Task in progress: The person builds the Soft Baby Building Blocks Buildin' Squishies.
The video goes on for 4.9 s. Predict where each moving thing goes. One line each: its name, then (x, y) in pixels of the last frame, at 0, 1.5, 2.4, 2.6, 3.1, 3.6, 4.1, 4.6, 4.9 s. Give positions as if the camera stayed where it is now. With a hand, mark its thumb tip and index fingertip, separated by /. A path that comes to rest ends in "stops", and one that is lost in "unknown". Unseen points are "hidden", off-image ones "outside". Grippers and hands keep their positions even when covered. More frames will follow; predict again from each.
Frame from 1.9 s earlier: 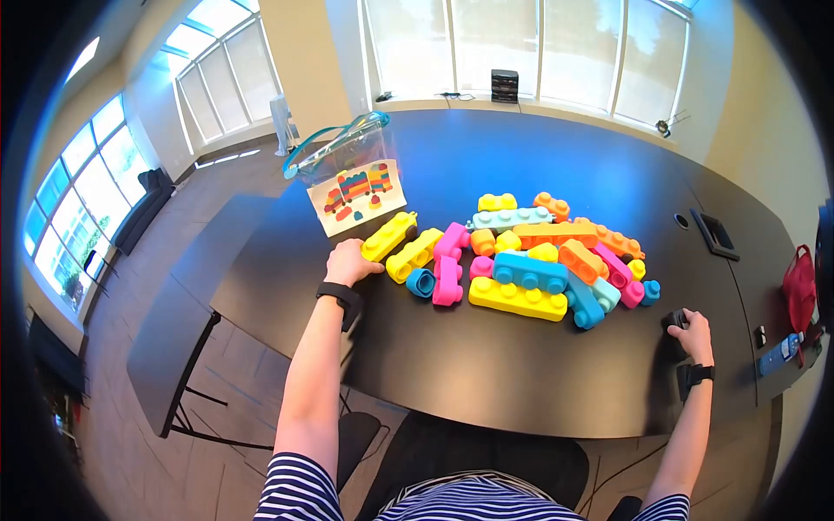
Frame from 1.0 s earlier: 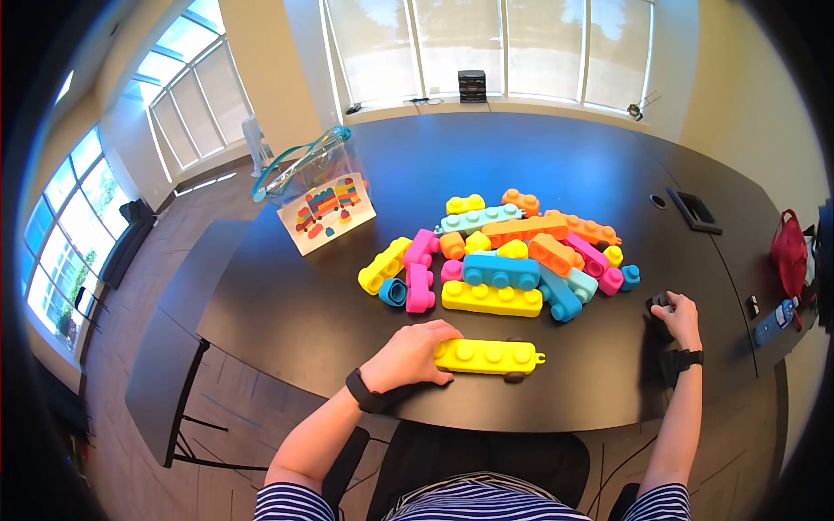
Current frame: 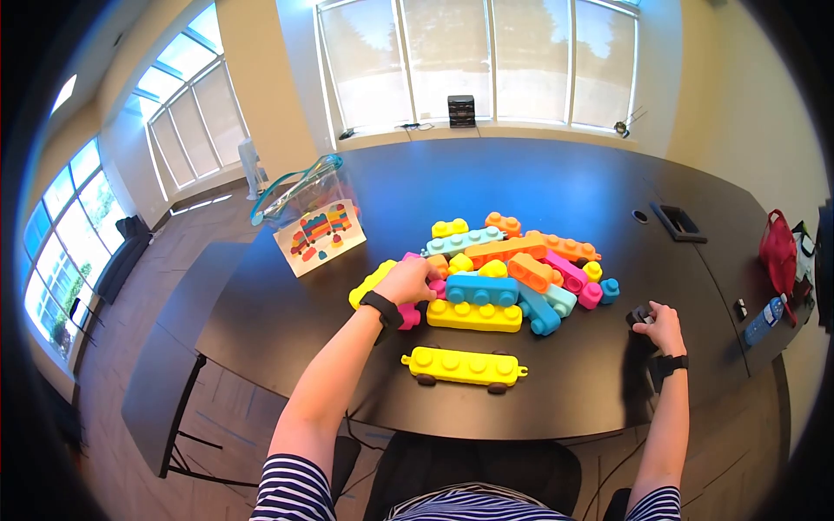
yellow wheeled train base: (464, 366) (466, 369) (479, 370) (478, 371) (477, 370) (475, 380) (472, 383) (471, 383) (479, 383)
pink one-stud block: (437, 288) (432, 353) (432, 360) stops
pink three-stud block: (567, 271) (567, 271) (564, 265) (568, 256) (548, 286) (485, 356) (472, 359) (467, 361) (469, 368)
left hand: (435, 296)/(436, 279) (432, 364)/(441, 337) (432, 381)/(438, 344) (432, 381)/(437, 345) (437, 381)/(436, 347) stops
right hand: (636, 330)/(651, 305) (486, 386)/(485, 351) (568, 278)/(574, 268) (577, 267)/(589, 251) (565, 274)/(552, 276) (504, 375)/(494, 340) (500, 378)/(474, 355) (495, 386)/(472, 355) (508, 276)/(487, 255)

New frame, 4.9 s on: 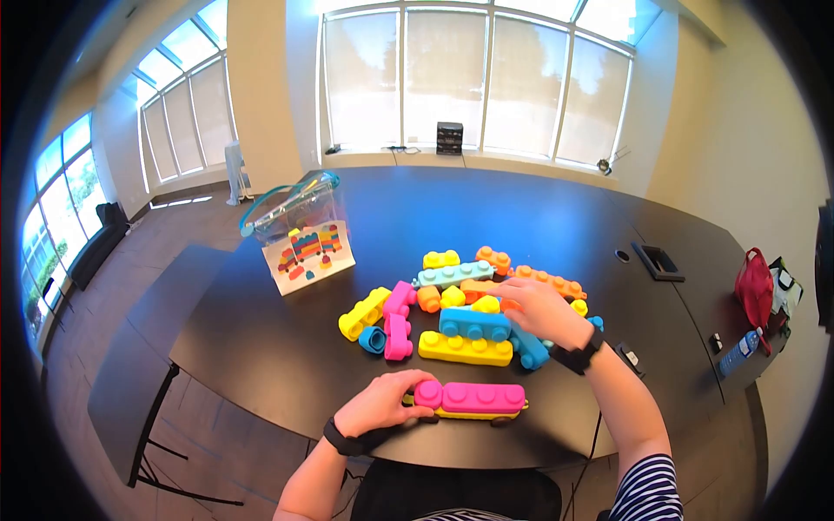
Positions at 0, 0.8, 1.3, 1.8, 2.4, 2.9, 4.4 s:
yellow one-stud block: (486, 305) (457, 352) (454, 386) (456, 387) (456, 391) (446, 389) (446, 389)
light blue two-stud block: hidden (465, 310) (465, 310) (465, 310) (465, 310) (465, 310) (493, 390)
left hand: (435, 414)/(433, 380) (434, 413)/(432, 383) (435, 414)/(431, 385) (434, 417)/(431, 382) (433, 416)/(431, 384) (451, 419)/(450, 370) (444, 409)/(442, 374)
right hand: (508, 313)/(488, 292) (464, 364)/(458, 334) (459, 399)/(451, 370) (462, 398)/(455, 371) (459, 406)/(453, 379) (495, 302)/(484, 293) (508, 405)/(497, 378)

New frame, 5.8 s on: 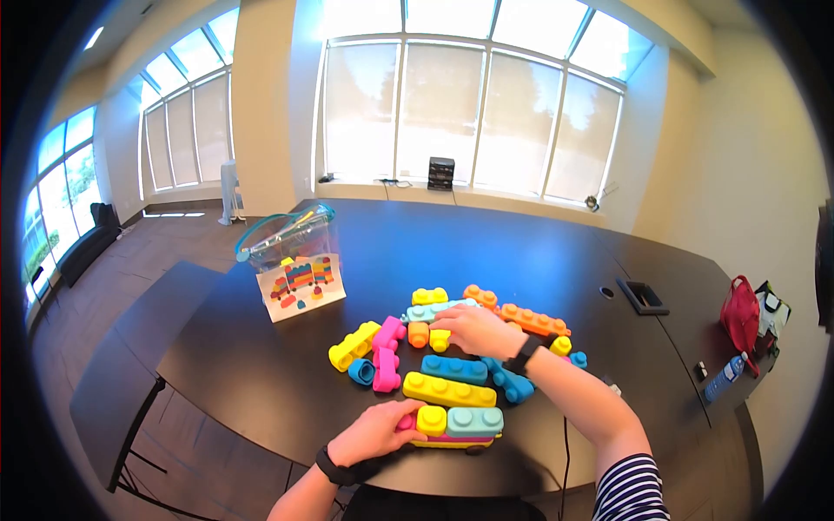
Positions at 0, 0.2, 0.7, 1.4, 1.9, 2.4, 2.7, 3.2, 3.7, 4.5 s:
orange one-stud block: (418, 333) (416, 338) (418, 331) (463, 411) stops
orange one-stud block: hidden hidden hidden hidden hidden hidden hidden (506, 346) (529, 346) (493, 415)
orange two-stud block: (511, 347) (511, 347) (511, 347) (511, 347) (511, 347) (511, 347) (508, 350) (466, 339) stops
right hand: (451, 341)/(432, 327) (423, 337)/(407, 334) (423, 339)/(411, 325) (465, 421)/(459, 395) (465, 426)/(462, 400) (469, 422)/(459, 401) (513, 340)/(522, 318) (517, 331)/(519, 320) (534, 348)/(529, 335) (500, 420)/(487, 400)

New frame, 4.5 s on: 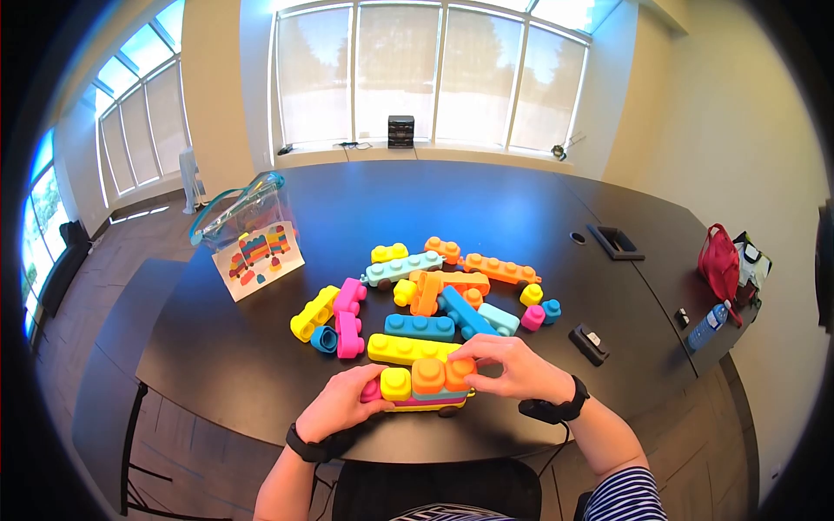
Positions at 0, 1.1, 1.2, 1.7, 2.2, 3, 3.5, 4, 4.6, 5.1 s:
yellow wheeled train base: (418, 408) (369, 422) (350, 419) (253, 348) (278, 346) (329, 295) stops
pink one-stud block: (370, 391) hidden hidden hidden hidden hidden (292, 296) stops
pink three-stud block: (429, 402) (376, 416) (355, 413) (254, 337) (281, 333) (333, 283) stops
yellow one-stud block: (396, 383) (335, 399) (314, 396) (219, 336) (249, 329) (308, 279) stops
light blue two-stud block: (440, 396) (382, 410) (361, 406) (252, 322) (282, 321) (337, 272) stops
orange one-stud block: (427, 375) (366, 389) (345, 386) (231, 312) (264, 307) (324, 258) stops
orange one-stud block: (459, 374) (399, 385) (378, 382) (252, 297) (286, 296) (343, 248) stops
light blue wheeled train base: (404, 267) (404, 267) (404, 267) (404, 267) (404, 267) (396, 267) (398, 270) (395, 273) (424, 306) (451, 391)
teal blue one-stud block: (325, 339) (325, 339) (325, 339) (314, 348) (336, 352) (349, 342) stops
yellow three-stud block: (315, 313) (315, 313) (315, 313) (305, 322) (336, 338) (366, 332) (366, 332) (362, 339) (355, 325) (351, 314)
pink two-stud block: (348, 336) (348, 336) (348, 336) (348, 336) (374, 357) (393, 365) (393, 365) (400, 364) (390, 353) (384, 343)
pink two-stud block: (349, 296) (349, 296) (349, 296) (349, 296) (349, 296) (349, 296) (349, 296) (402, 322) (390, 305) (388, 299)
left hand: (394, 408)/(388, 373) (349, 425)/(336, 390) (330, 423)/(316, 386) (243, 363)/(220, 337) (268, 355)/(248, 331) (321, 304)/(303, 276) (385, 354)/(380, 305) (407, 401)/(423, 351) (393, 379)/(403, 334) (388, 357)/(391, 317)
right hand: (468, 379)/(452, 358) (445, 326)/(437, 295) (427, 307)/(421, 279) (311, 350)/(298, 314) (365, 351)/(324, 334) (400, 267)/(389, 260) (414, 268)/(405, 258) (406, 279)/(398, 265) (444, 331)/(423, 293) (454, 408)/(443, 377)

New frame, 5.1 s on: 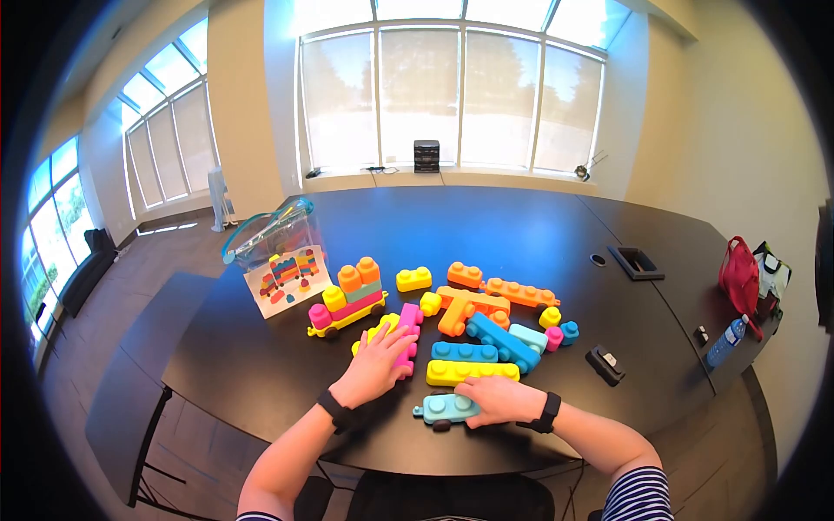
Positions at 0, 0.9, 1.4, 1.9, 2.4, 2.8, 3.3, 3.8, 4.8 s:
light blue wheeled train base: (467, 408) (463, 410) (458, 410) (455, 414) (446, 425) (443, 427) (440, 427) (441, 428) (450, 428)
orange four-stud block: (476, 301) (475, 296) (482, 283) (484, 336) (442, 405) (442, 408) (440, 408) (442, 411) (451, 413)
teal blue one-stud block: (370, 355) (370, 355) (370, 355) (370, 355) (370, 355) (370, 355) (370, 355) (370, 355) (390, 387)
left hand: (408, 374)/(413, 337) (434, 431)/(432, 389) (428, 431)/(427, 392) (426, 438)/(422, 397) (423, 439)/(418, 395) (422, 439)/(417, 398) (427, 432)/(426, 394) (421, 435)/(425, 395) (392, 404)/(394, 371)
right hand: (469, 424)/(460, 395) (487, 298)/(489, 286) (481, 297)/(486, 276) (487, 349)/(491, 336) (455, 422)/(449, 390) (452, 429)/(446, 392) (449, 435)/(446, 393) (449, 436)/(446, 393) (457, 426)/(452, 394)

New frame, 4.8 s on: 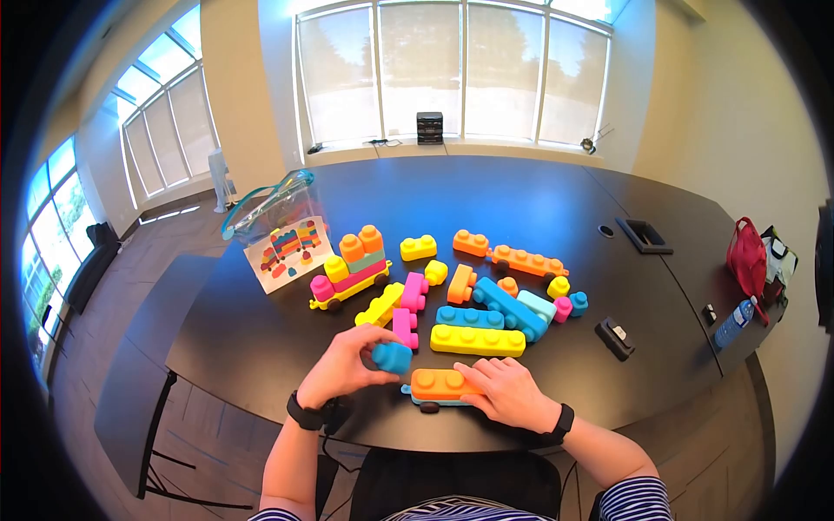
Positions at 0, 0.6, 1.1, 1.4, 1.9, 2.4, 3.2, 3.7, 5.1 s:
teal blue one-stud block: (392, 358) (420, 377) stops
yellow three-stud block: (379, 307) (379, 307) (379, 307) (379, 307) (381, 310) (385, 281) (483, 368) (473, 376) (467, 380)
left hand: (396, 377)/(397, 342) (434, 398)/(438, 359) (434, 397)/(431, 363) (421, 382)/(419, 345) (377, 323)/(364, 311) (379, 304)/(371, 274) (442, 406)/(437, 344) (444, 399)/(439, 359) (446, 398)/(437, 362)

